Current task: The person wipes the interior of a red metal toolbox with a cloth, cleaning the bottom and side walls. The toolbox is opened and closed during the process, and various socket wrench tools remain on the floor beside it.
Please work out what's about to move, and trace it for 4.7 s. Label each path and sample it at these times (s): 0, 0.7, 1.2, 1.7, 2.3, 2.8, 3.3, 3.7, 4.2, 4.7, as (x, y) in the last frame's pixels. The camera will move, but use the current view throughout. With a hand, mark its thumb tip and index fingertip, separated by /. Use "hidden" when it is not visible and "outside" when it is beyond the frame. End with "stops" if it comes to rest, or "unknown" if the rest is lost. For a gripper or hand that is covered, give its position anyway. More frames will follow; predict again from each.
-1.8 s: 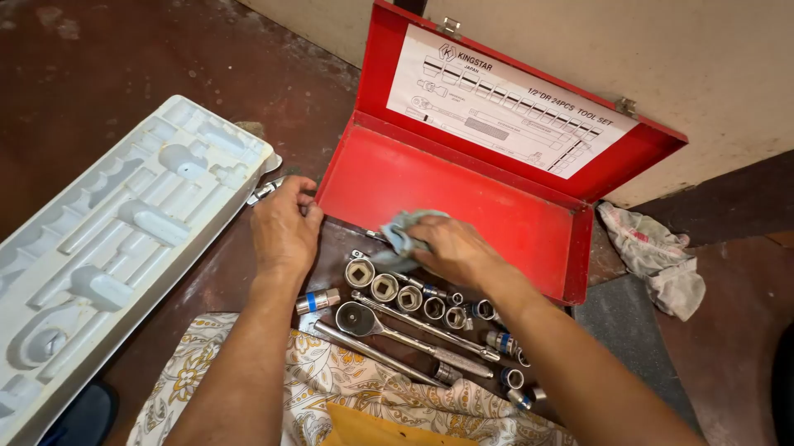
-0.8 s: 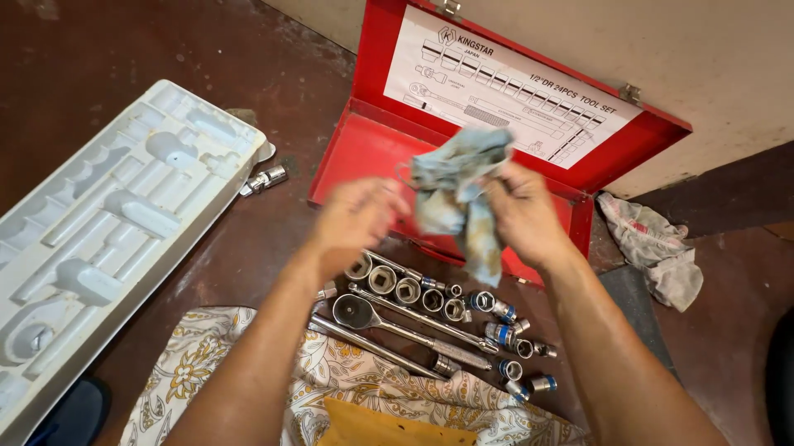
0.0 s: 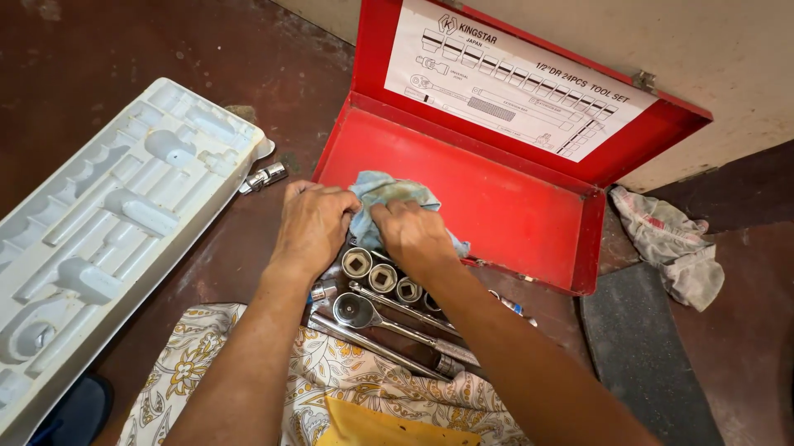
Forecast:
stained light blue cloth: (391, 204) (470, 240) (540, 220) (452, 232) (425, 242) (445, 244) (411, 237) (435, 243) (407, 236) (472, 252)
left hand: (353, 213)/(357, 210) (354, 216)/(358, 214) (441, 267)/(438, 248) (409, 251)/(424, 249) (403, 243)/(415, 241) (381, 221)/(390, 221) (373, 223)/(387, 220) (382, 224)/(389, 219) (368, 227)/(387, 221) (380, 223)/(387, 221)
right hand: (386, 221)/(380, 211) (488, 265)/(478, 255) (574, 207)/(546, 199) (479, 239)/(467, 229) (436, 247)/(437, 239) (462, 255)/(446, 241) (432, 247)/(417, 234) (458, 256)/(451, 247) (424, 251)/(418, 240) (488, 269)/(479, 253)

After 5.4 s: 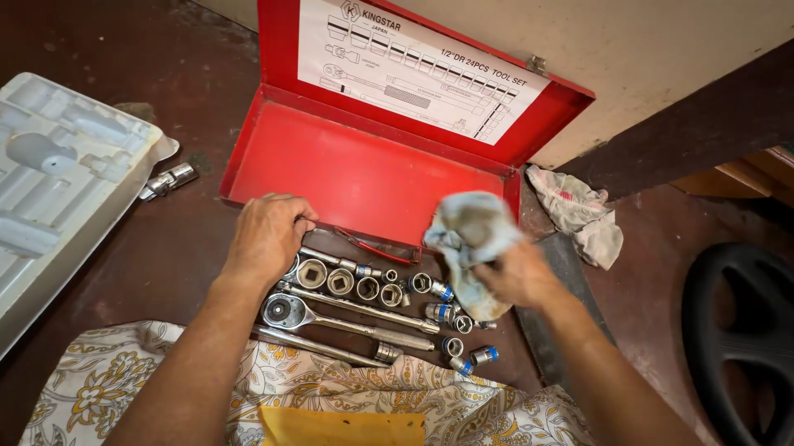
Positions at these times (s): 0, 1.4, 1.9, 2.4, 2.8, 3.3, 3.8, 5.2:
stained light blue cloth: (469, 240) (438, 237) (448, 240) (557, 198) (465, 245) (550, 222) (505, 203) (501, 194)
left hand: (314, 221)/(312, 216) (314, 221)/(313, 215) (314, 220)/(314, 216) (313, 219)/(313, 215) (314, 219)/(313, 214) (314, 219)/(315, 213) (314, 217)/(316, 211) (448, 256)/(444, 254)
right hand: (479, 270)/(476, 254) (452, 271)/(452, 251) (461, 264)/(459, 243) (557, 225)/(548, 215) (487, 272)/(479, 254) (546, 251)/(552, 228) (508, 216)/(522, 201) (502, 199)/(520, 194)

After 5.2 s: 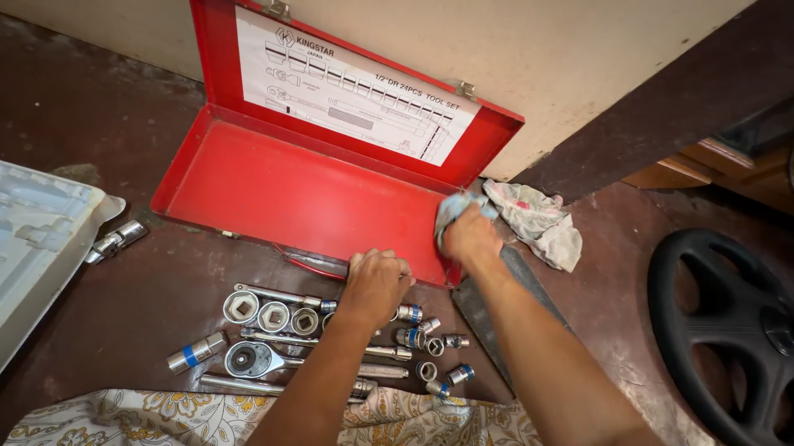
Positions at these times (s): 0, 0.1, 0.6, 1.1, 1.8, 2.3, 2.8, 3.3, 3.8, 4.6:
stained light blue cloth: (458, 212) (455, 200) (525, 187) (456, 184) (436, 197) (435, 194) (426, 206) (425, 204) (326, 182) (326, 179)
left hand: (410, 280)/(406, 279) (412, 280)/(407, 279) (415, 278)/(407, 282) (414, 277)/(408, 278) (415, 282)/(406, 285) (416, 281)/(408, 288) (407, 283)/(403, 278) (342, 261)/(321, 275) (349, 273)/(323, 274) (350, 272)/(327, 270)
right hand: (459, 217)/(476, 209) (468, 190)/(477, 196) (519, 193)/(535, 182) (429, 208)/(438, 195) (425, 227)/(434, 215) (409, 214)/(411, 189) (426, 243)/(420, 221) (418, 218)/(432, 195) (351, 227)/(324, 187) (318, 193)/(318, 160)

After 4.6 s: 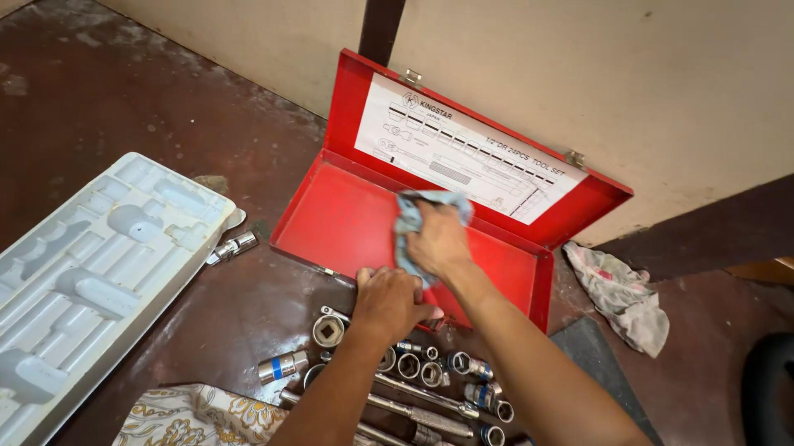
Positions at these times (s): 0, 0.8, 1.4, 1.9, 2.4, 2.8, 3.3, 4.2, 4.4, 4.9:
stained light blue cloth: (424, 221) (486, 267) (401, 209) (330, 193) (316, 194) (316, 199) (345, 204) (325, 194) stops
left hand: (438, 315)/(415, 308) (435, 305)/(415, 302) (328, 260)/(278, 204) (326, 261)/(279, 204) (328, 259)/(277, 203) stops
right hand: (415, 233)/(418, 202) (479, 287)/(471, 239) (382, 235)/(385, 198) (340, 217)/(319, 199) (320, 234)/(315, 186) (304, 198)/(320, 160) (346, 215)/(348, 178) (324, 200)/(327, 167) (332, 203)/(331, 172) (324, 206)/(329, 165)

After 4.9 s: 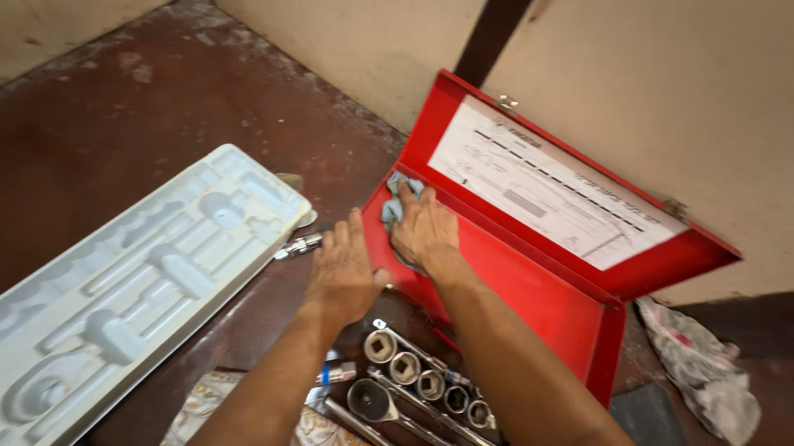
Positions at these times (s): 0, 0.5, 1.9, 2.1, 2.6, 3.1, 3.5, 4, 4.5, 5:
stained light blue cloth: (398, 206) (539, 318) (402, 228) (368, 239) (429, 293) (585, 365) (547, 375) (602, 413) (521, 323) (636, 362)
left hand: (388, 276)/(350, 209) (383, 277)/(348, 208) (368, 282)/(366, 223) (356, 270)/(361, 223) (367, 282)/(362, 231) (368, 280)/(350, 210) (409, 295)/(403, 284) (408, 290)/(399, 290) stops
right hand: (395, 220)/(405, 181) (532, 307)/(570, 300) (405, 234)/(428, 204) (362, 252)/(363, 234) (427, 297)/(416, 297) (596, 360)/(578, 352) (547, 401)/(539, 369) (595, 425)/(573, 384) (531, 346)/(522, 328) (666, 362)/(653, 351)

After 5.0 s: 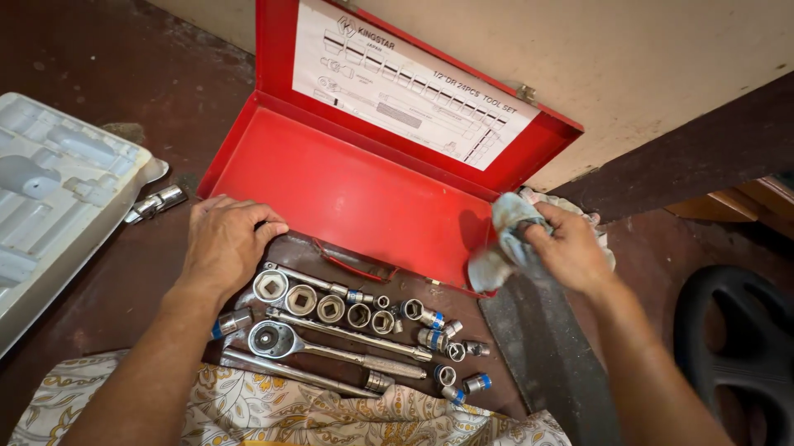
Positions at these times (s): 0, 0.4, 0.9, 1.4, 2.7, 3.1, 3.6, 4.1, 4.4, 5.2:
stained light blue cloth: (510, 238) (435, 268) (528, 253) (473, 296) (459, 240) (460, 243) (451, 249) (398, 239) (262, 165) (477, 213)
left hand: (286, 224)/(278, 227) (287, 224)/(280, 226) (284, 224)/(277, 224) (284, 223)/(277, 223) (282, 221)/(275, 219) (282, 226)/(275, 223) (303, 231)/(302, 214) (399, 263)/(393, 214) (243, 197)/(248, 142) (461, 210)/(475, 190)
right hand: (531, 231)/(522, 225) (447, 291)/(438, 266) (540, 263)/(541, 240) (496, 312)/(470, 284) (469, 233)/(471, 219) (481, 229)/(487, 226) (469, 240)/(473, 231) (435, 245)/(404, 228) (409, 279)/(403, 253) (421, 287)/(404, 267)

